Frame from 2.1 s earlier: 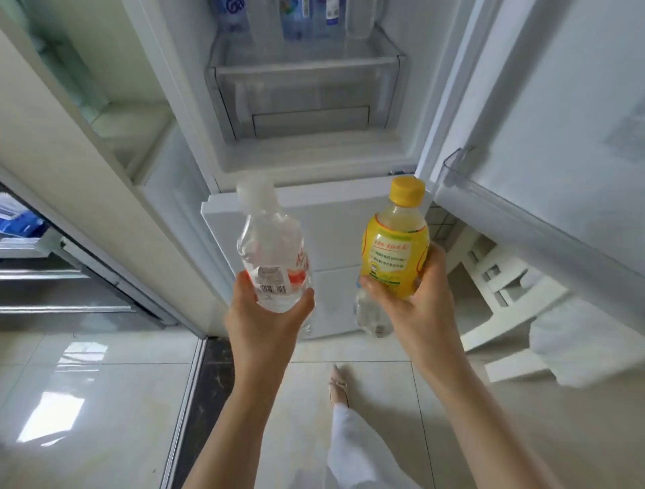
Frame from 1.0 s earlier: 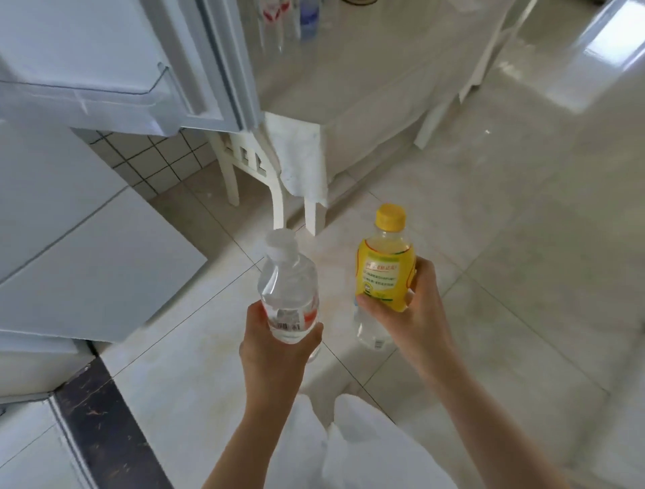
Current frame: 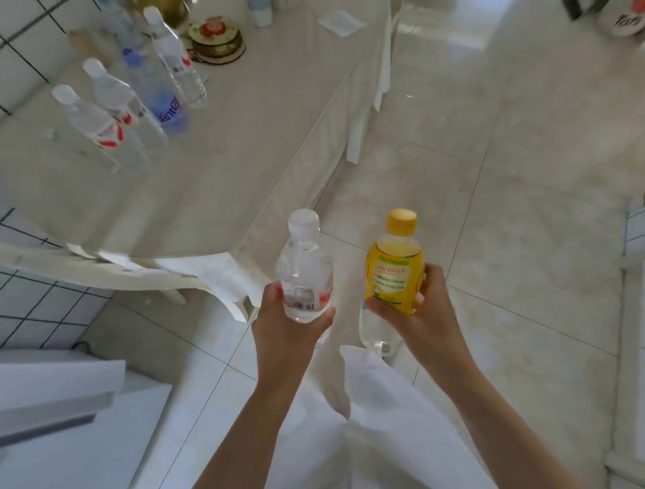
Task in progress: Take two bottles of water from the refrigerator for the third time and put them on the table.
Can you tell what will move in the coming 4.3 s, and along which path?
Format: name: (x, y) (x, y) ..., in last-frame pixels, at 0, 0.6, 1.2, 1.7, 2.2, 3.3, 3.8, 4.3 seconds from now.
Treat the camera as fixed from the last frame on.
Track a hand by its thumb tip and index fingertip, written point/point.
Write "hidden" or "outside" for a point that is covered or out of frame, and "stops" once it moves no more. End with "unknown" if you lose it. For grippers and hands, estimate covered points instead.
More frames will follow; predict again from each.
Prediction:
clear water bottle with red label: (305, 277) (304, 124) (203, 67) (182, 91) (181, 87) stops
bottle with yellow cap and label: (392, 282) (368, 92) (256, 45) (216, 50) (197, 49) (206, 70) stops
left hand: (335, 310)/(297, 289) (335, 152)/(301, 147) (237, 88)/(208, 87) (214, 100)/(182, 105) (205, 93)/(173, 97) (200, 101)/(171, 105) (214, 121)/(206, 118) (302, 160)/(294, 156)
right hand: (367, 303)/(400, 268) (352, 122)/(370, 92) (255, 77)/(260, 44) (225, 81)/(218, 51) (210, 77)/(194, 48) (214, 89)/(213, 75) (233, 89)/(225, 80) (288, 121)/(275, 126)

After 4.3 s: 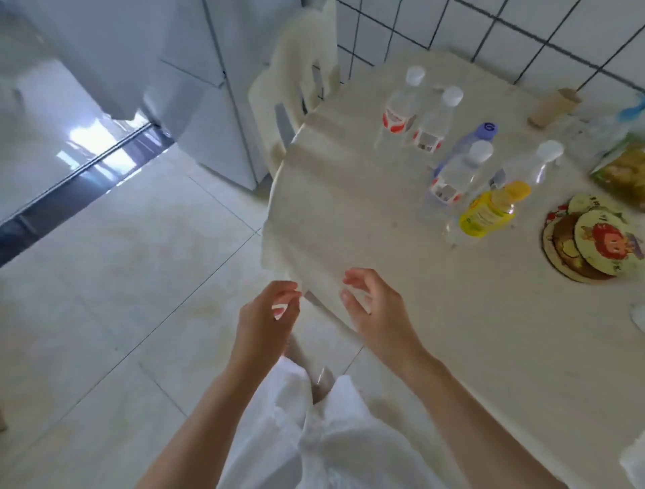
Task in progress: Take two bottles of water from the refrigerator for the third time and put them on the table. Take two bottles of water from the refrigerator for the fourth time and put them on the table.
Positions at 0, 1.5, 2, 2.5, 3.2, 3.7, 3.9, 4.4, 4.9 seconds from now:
left hand: (293, 300)/(299, 289) outside outside outside outside outside outside outside outside
right hand: (343, 290)/(344, 274) outside outside outside outside outside outside outside outside

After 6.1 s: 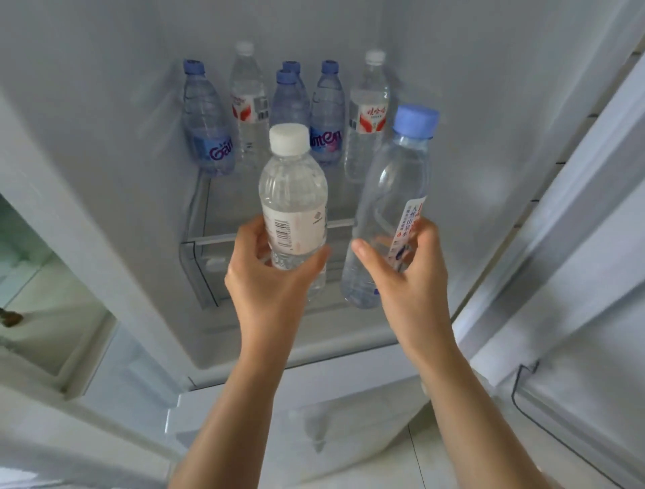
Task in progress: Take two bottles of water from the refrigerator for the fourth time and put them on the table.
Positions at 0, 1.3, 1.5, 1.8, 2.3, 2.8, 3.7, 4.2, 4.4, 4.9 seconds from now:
clear water bottle with white label: (294, 214) outside hidden hidden hidden outside outside outside outside outside
tall water bottle with wide blue cap: (389, 210) outside hidden hidden hidden hidden outside outside outside outside
left hand: (326, 249)/(281, 221) outside unknown
right hand: (356, 241)/(389, 233) outside unknown

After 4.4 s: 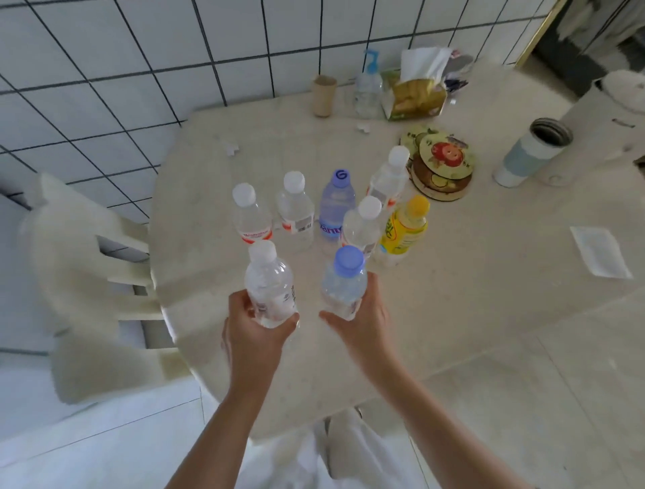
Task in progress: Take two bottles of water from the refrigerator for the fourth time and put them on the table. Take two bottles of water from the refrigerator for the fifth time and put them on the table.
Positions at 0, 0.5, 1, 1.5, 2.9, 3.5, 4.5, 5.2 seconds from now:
clear water bottle with white label: (270, 288) (262, 259) (266, 267) (265, 259) stops
tall water bottle with wide blue cap: (344, 284) (313, 247) stops
left hand: (299, 319)/(261, 301) (286, 270)/(252, 257) (291, 275)/(251, 264) (279, 299)/(253, 280) outside unknown
right hand: (321, 315)/(346, 280) (301, 270)/(312, 234) (298, 264)/(309, 232) (309, 293)/(327, 262) outside outside outside outside

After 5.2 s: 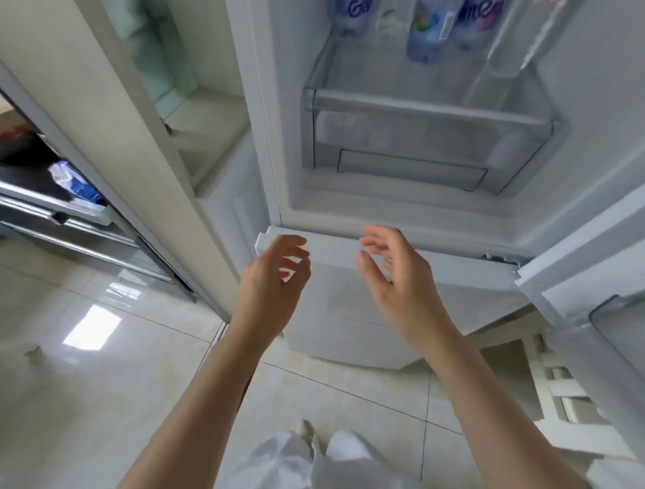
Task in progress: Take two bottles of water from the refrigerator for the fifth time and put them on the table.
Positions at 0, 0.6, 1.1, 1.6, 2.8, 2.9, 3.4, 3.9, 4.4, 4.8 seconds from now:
small blue-tinted water bottle: (432, 25) (432, 25) (434, 10) (433, 16) (424, 234) (433, 279) outside outside outside outside
clear water bottle with red label: (526, 33) (526, 33) outside outside (530, 298) (549, 365) outside hidden hidden outside
left hand: (303, 261)/(307, 244) (389, 49)/(392, 30) outside (467, 4)/outside (449, 294)/(418, 232) (458, 356)/(432, 283) outside unknown
right hand: (359, 253)/(362, 231) (465, 38)/(477, 27) (528, 1)/outside (513, 4)/outside (470, 312)/(543, 305) (486, 380)/(563, 378) outside unknown

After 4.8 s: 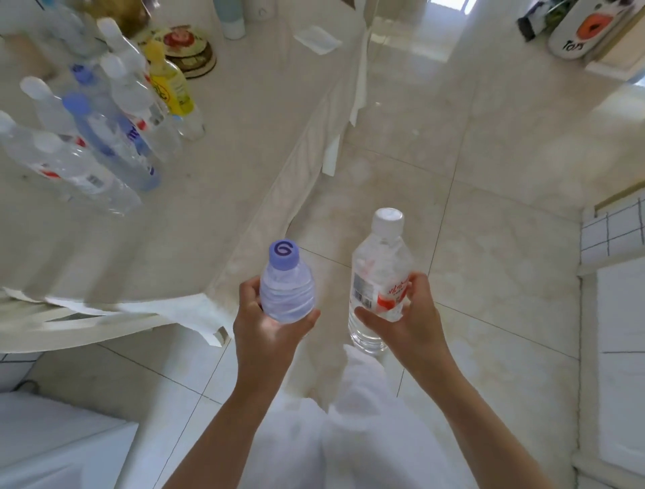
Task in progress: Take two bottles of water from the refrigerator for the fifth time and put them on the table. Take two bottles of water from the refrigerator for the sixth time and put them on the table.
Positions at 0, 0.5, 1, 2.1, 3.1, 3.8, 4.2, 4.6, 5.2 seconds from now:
small blue-tinted water bottle: (287, 288) (267, 189) (200, 148) (197, 156) (192, 151) (192, 151) (192, 151) hidden hidden
clear water bottle with red label: (379, 282) (334, 149) (251, 107) (220, 125) (208, 130) (208, 130) (208, 130) hidden hidden
left hand: (318, 309)/(277, 287) (298, 178)/(259, 175) (225, 126)/(191, 132) (210, 132)/(181, 133) (210, 157)/(196, 154) (344, 232)/(337, 226) (439, 354)/(435, 355) outside outside
right hand: (355, 313)/(391, 279) (328, 163)/(341, 125) (244, 110)/(247, 76) (211, 125)/(200, 90) (239, 128)/(230, 112) (320, 180)/(304, 183) (389, 313)/(369, 323) (477, 488)/outside outside

